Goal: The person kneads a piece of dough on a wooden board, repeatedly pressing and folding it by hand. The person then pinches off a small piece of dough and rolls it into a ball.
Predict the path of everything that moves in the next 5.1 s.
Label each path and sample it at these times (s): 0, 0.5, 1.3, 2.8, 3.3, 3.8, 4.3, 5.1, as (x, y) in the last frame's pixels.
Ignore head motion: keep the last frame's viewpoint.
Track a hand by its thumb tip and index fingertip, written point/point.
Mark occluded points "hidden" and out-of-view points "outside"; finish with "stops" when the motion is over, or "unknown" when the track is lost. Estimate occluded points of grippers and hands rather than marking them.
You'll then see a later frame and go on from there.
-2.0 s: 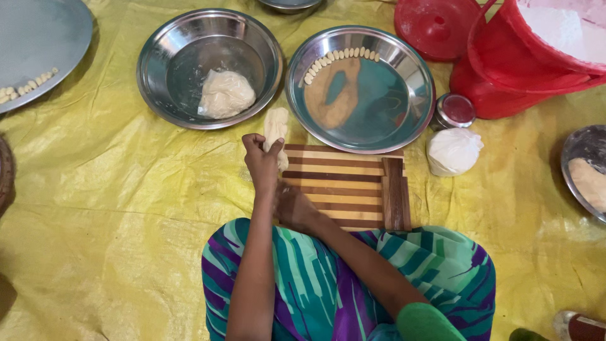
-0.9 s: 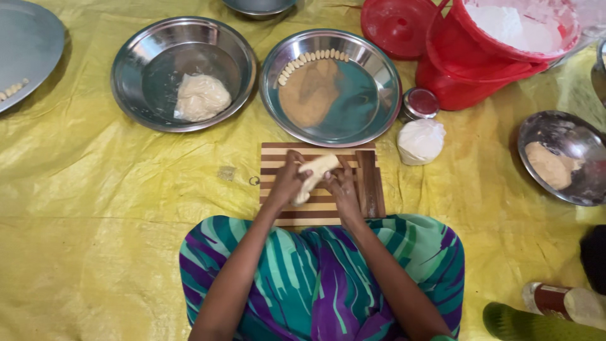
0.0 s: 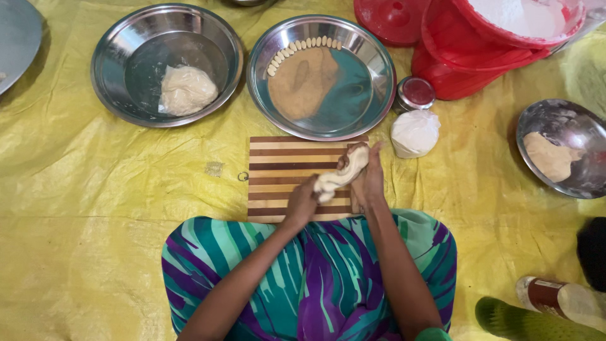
small piece of pale dough: (343, 175) (310, 162) (308, 187) (301, 169) (292, 167) (330, 174) (336, 177) (341, 179)
left hand: (323, 188)/(320, 171) (305, 161)/(303, 155) (316, 189)/(324, 157) (312, 162)/(304, 147) (295, 154)/(281, 145) (333, 187)/(327, 167) (336, 190)/(326, 167) (332, 178)/(329, 177)
right hand: (378, 145)/(355, 154) (301, 182)/(322, 152) (305, 204)/(298, 197) (294, 200)/(296, 197) (296, 190)/(309, 168) (353, 153)/(345, 163) (358, 150)/(356, 165) (358, 147)/(346, 156)

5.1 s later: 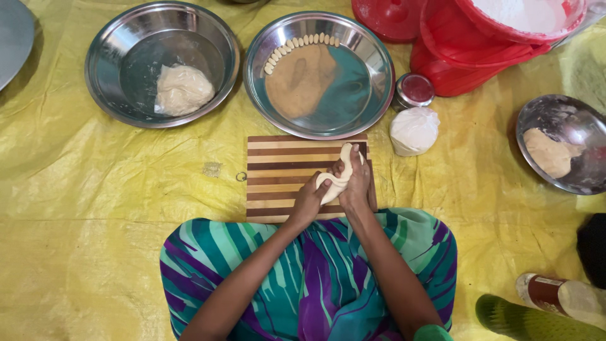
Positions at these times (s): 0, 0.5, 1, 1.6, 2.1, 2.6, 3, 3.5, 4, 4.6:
small piece of pale dough: (339, 177) (334, 166) (333, 170) (344, 170) (332, 162) (344, 168) (328, 161) (342, 165) (335, 161) (345, 172)
left hand: (330, 177)/(327, 175) (331, 184)/(315, 160) (334, 200)/(325, 191) (340, 200)/(323, 174) (338, 190)/(321, 167) (344, 203)/(325, 172) (335, 191)/(311, 162) (343, 204)/(323, 169) (341, 192)/(312, 161) (347, 205)/(323, 165)
right hand: (357, 145)/(344, 154) (362, 150)/(351, 147) (339, 151)/(330, 150) (357, 145)/(345, 147) (331, 155)/(323, 146) (342, 145)/(341, 158) (328, 159)/(322, 150) (336, 151)/(336, 165) (348, 150)/(340, 141) (349, 145)/(348, 151)

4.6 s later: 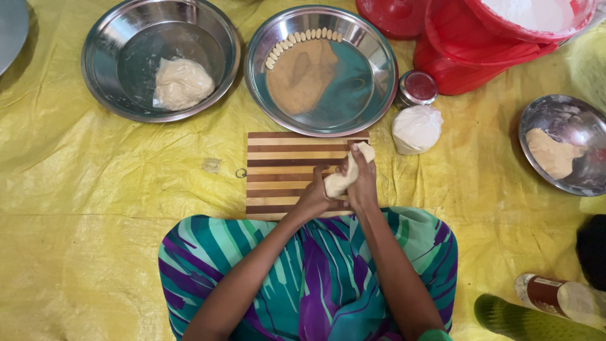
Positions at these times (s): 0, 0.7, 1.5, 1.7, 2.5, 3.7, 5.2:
small piece of pale dough: (348, 172) (342, 193) (342, 195) (345, 194) (341, 172) (345, 169) (346, 161)
left hand: (350, 205)/(327, 165) (349, 207)/(334, 174) (342, 191)/(343, 177) (349, 196)/(339, 172) (348, 207)/(337, 181) (344, 212)/(337, 179) (349, 194)/(333, 159)
right hand: (354, 146)/(353, 151) (367, 140)/(360, 157) (373, 141)/(360, 154) (377, 142)/(372, 160) (333, 161)/(332, 161) (341, 151)/(340, 161) (352, 153)/(348, 143)

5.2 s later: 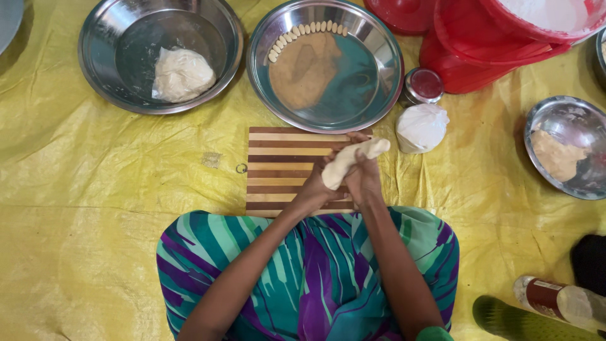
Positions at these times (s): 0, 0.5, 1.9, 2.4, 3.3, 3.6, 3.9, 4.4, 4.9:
small piece of pale dough: (348, 159) (339, 154) (296, 181) (316, 169) (287, 178) (315, 163) (300, 184) (293, 177) (337, 174)
left hand: (350, 192)/(334, 156) (332, 169)/(328, 158) (296, 147)/(283, 150) (305, 152)/(297, 131) (280, 143)/(274, 148) (306, 150)/(304, 130) (307, 149)/(315, 133) (284, 142)/(288, 148) (298, 142)/(315, 138)
right hand: (355, 152)/(351, 142) (399, 144)/(366, 144) (290, 198)/(296, 189) (308, 186)/(300, 180) (285, 201)/(300, 172) (308, 175)/(308, 172) (297, 196)/(294, 200) (291, 199)/(305, 169) (327, 157)/(330, 160)

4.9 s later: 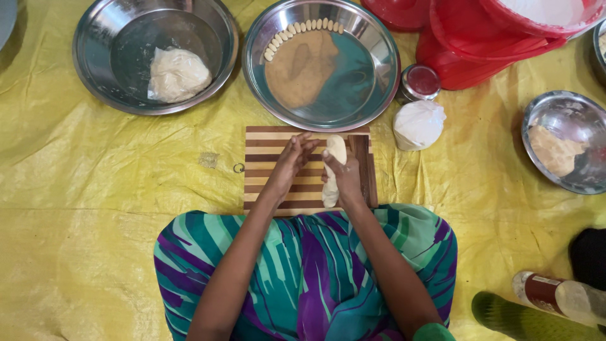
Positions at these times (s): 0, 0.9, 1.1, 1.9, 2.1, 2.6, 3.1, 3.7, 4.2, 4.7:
small piece of pale dough: (333, 170) (340, 171) (339, 177) (338, 166) (342, 171) (326, 156) (340, 182) (334, 163) (305, 172) (300, 171)
left hand: (293, 137)/(310, 133) (335, 198)/(323, 163) (334, 195)/(330, 164) (336, 191)/(321, 165) (334, 193)/(326, 176) (334, 181)/(306, 153) (344, 211)/(331, 173) (329, 174)/(328, 168) (312, 198)/(297, 186) (317, 218)/(308, 191)
right hand: (323, 152)/(325, 155) (363, 138)/(350, 148) (358, 137)/(355, 156) (346, 139)/(336, 142) (349, 137)/(338, 151) (346, 139)/(337, 135) (344, 140)/(349, 164) (351, 149)/(349, 136) (301, 171)/(310, 152) (298, 173)/(295, 146)

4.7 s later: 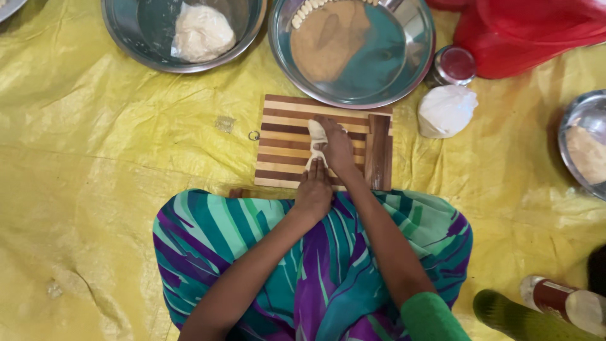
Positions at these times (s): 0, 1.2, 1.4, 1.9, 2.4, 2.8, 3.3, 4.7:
small piece of pale dough: (317, 145) (319, 164) (324, 165) (316, 160) (315, 155) (311, 163) (315, 152) hidden
left hand: (329, 195)/(323, 166) (340, 209)/(331, 194) (340, 210)/(331, 191) (337, 212)/(331, 189) (339, 208)/(331, 177) (292, 135)/(287, 129) (291, 127)/(288, 125) (291, 129)/(289, 124)
right hand: (316, 147)/(315, 118) (317, 167)/(326, 158) (319, 167)/(335, 150) (327, 154)/(320, 140) (319, 150)/(322, 139) (312, 181)/(309, 154) (318, 152)/(316, 144) (284, 172)/(291, 162)

